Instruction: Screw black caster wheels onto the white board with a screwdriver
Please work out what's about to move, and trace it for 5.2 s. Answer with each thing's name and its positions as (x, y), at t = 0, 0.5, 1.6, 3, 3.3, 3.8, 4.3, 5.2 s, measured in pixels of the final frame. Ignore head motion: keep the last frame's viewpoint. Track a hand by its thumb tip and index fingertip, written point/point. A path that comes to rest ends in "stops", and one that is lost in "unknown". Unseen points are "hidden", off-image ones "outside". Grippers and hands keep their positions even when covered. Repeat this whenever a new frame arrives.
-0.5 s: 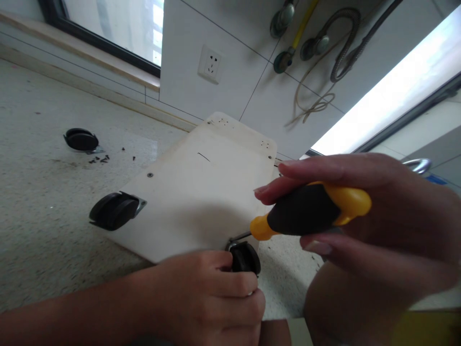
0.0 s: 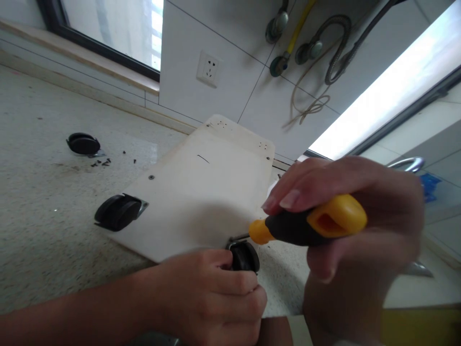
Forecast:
yellow and black screwdriver: (290, 204) (289, 200) (399, 217) (319, 194) (312, 193) (294, 186) (290, 184) (304, 190)
black caster wheel: (244, 258) (244, 257) (247, 254) (250, 268) stops
left hand: (248, 317)/(247, 321) (250, 319)/(249, 319) (251, 298)/(262, 298) (243, 271)/(261, 271) (242, 271)/(260, 271) stops

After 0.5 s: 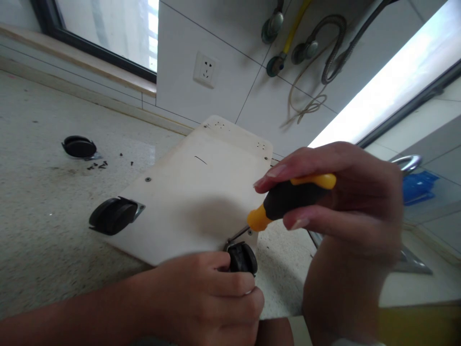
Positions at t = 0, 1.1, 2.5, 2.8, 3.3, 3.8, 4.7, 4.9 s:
yellow and black screwdriver: (282, 201) (392, 217) (315, 194) (308, 193) (291, 186) (287, 184) (300, 191) (309, 199)
black caster wheel: (242, 259) (245, 255) (248, 270) stops
left hand: (248, 322)/(247, 322) (249, 300)/(260, 300) (241, 273)/(259, 273) stops

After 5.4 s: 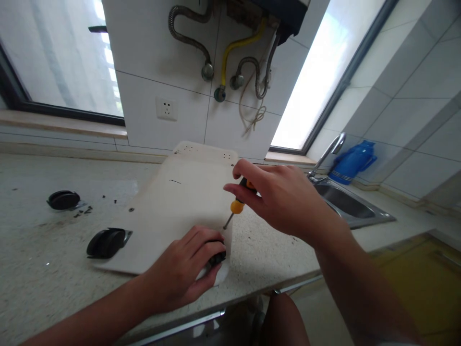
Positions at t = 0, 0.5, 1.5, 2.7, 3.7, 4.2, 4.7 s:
yellow and black screwdriver: (240, 199) (233, 214) (271, 223) (248, 197) (340, 249) (287, 297) outside
white board: (181, 210) (181, 210) (187, 205) (184, 216) (227, 232) (260, 245) (227, 231)
black caster wheel: (217, 256) (216, 257) (214, 252) (162, 289) (109, 275) (163, 198) (191, 169)
left hand: (215, 258)/(226, 250) (214, 260)/(225, 252) (220, 257)/(228, 231) (189, 289)/(195, 262) (100, 259)/(121, 261) (158, 196)/(159, 188) (165, 260)/(156, 242)
right hand: (225, 187)/(237, 182) (224, 225)/(222, 196) (265, 227)/(267, 224) (244, 179)/(238, 183) (321, 244)/(314, 219) unknown

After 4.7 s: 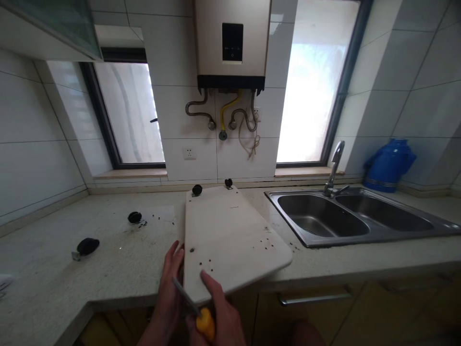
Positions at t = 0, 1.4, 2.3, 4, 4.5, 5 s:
yellow and black screwdriver: (203, 319) (264, 203) (262, 203) (262, 203) (273, 204) hidden
white board: (227, 235) (221, 219) stops
black caster wheel: (197, 190) (205, 182) stops
black caster wheel: (135, 217) (135, 214) (185, 228) stops
small dark screw: hidden hidden hidden (140, 224) (154, 191) (168, 214)
left hand: (182, 248)/(179, 240) (142, 209)/(136, 207) (189, 237)/(196, 218) (141, 225)/(139, 228) (154, 191)/(152, 188) (167, 208)/(171, 208)
right hand: (190, 328)/(199, 275) (254, 201)/(257, 203) (253, 202)/(256, 203) (253, 202)/(255, 204) (270, 194)/(267, 199) unknown

